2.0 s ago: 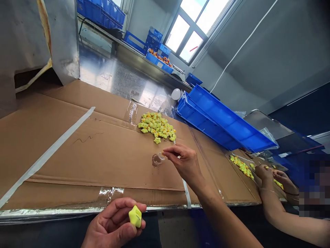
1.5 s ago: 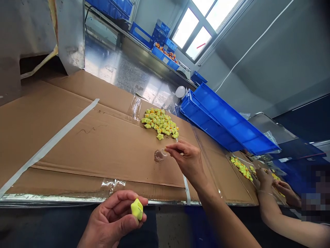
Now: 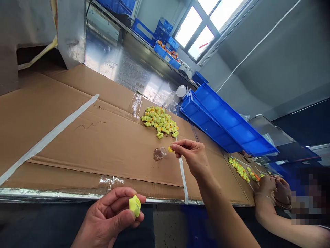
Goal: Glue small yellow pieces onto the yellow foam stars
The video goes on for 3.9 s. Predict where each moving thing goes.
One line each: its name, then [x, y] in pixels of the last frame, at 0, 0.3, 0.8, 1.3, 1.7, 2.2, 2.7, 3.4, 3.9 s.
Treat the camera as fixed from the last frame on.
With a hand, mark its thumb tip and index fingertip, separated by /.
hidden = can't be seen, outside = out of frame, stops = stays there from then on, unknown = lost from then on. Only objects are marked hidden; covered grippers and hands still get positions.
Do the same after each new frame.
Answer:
yellow foam star: [135, 205] [134, 206] [135, 207] [150, 200] [153, 199] [152, 200] [154, 198] [154, 201] [154, 201]
small yellow piece: [170, 149] [169, 149] [168, 150] [179, 148] [171, 149] [168, 149] [183, 160] [161, 193] [159, 194]
left hand: [141, 209]/[135, 194] [139, 210]/[136, 194] [138, 208]/[136, 194] [160, 206]/[149, 187] [159, 206]/[151, 189] [158, 206]/[151, 190] [159, 206]/[151, 188] [159, 213]/[150, 190] [162, 213]/[151, 191]
right hand: [171, 144]/[171, 146] [169, 145]/[169, 147] [169, 147]/[168, 148] [181, 143]/[180, 145] [173, 144]/[173, 146] [170, 144]/[170, 147] [183, 155]/[184, 155] [162, 189]/[163, 188] [158, 192]/[158, 192]

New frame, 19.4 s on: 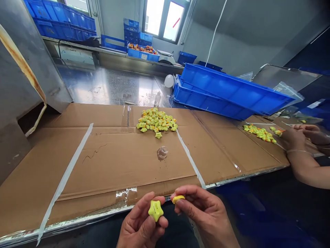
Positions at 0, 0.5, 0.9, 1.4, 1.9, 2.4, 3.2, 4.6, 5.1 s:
yellow foam star: [156, 210] [158, 207] [161, 205] [160, 206] [160, 206] [160, 207] [160, 206] hidden hidden
small yellow piece: [178, 198] [172, 201] [172, 200] [171, 202] [171, 202] [169, 205] [169, 204] [177, 179] [168, 147]
left hand: [161, 215]/[152, 195] [164, 215]/[154, 197] stops
right hand: [177, 200]/[178, 195] [172, 196]/[169, 197] [172, 193]/[172, 198] [171, 197]/[169, 196] [170, 198]/[167, 198] [169, 198]/[168, 201] [169, 197]/[167, 200] [177, 171]/[176, 174] [169, 145]/[167, 147]

